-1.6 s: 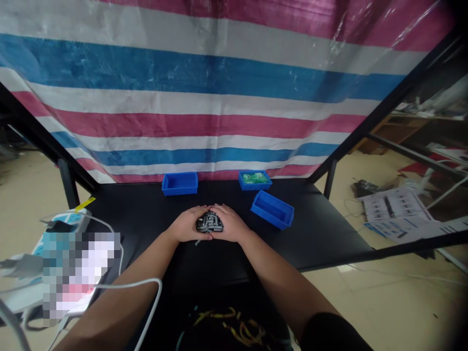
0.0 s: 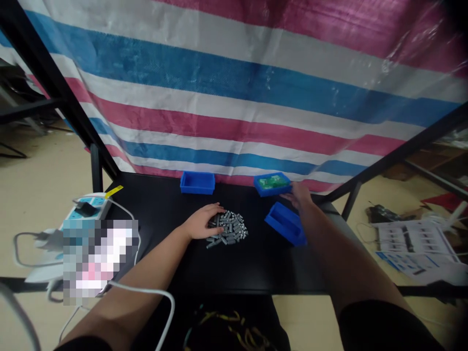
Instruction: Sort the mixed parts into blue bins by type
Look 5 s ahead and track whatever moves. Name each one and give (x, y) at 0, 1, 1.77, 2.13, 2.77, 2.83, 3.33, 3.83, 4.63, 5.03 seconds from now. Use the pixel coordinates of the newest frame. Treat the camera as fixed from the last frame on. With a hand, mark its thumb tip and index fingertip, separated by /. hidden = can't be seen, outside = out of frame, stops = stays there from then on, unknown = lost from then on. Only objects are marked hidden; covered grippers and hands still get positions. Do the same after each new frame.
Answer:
blue plastic bin: (273, 184) (281, 255) (267, 247) (259, 236) (248, 222) (250, 221) (265, 220) (316, 227) (249, 184) (244, 187)
bunch of green parts bags: (273, 181) (279, 254) (251, 240) (239, 233) (237, 236) (237, 236) (237, 236) (252, 243) stops
left hand: (222, 231)/(226, 211) (259, 279)/(256, 232) (233, 260)/(228, 219) (234, 259)/(224, 215) (234, 254)/(224, 216) (234, 253)/(222, 215) (230, 249)/(214, 206) (237, 275)/(239, 228) (240, 297)/(248, 276) (239, 281)/(244, 269)
right hand: (290, 184)/(288, 179) (279, 275)/(255, 233) (249, 258)/(270, 235) (242, 251)/(268, 223) (245, 238)/(257, 210) (247, 236)/(259, 209) (257, 233)/(275, 213) (316, 242)/(308, 220) (252, 180)/(253, 170) (244, 180)/(241, 175)

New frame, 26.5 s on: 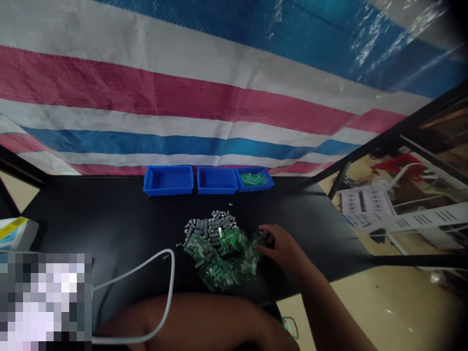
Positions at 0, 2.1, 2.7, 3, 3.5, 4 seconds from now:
small green parts bag: hidden (257, 250) (248, 239) (248, 241) (254, 203) (250, 175)
right hand: (260, 246)/(260, 229) (257, 236)/(254, 223) (256, 240)/(253, 238) (251, 239)/(247, 237) (257, 203)/(260, 197) (253, 175)/(253, 168)

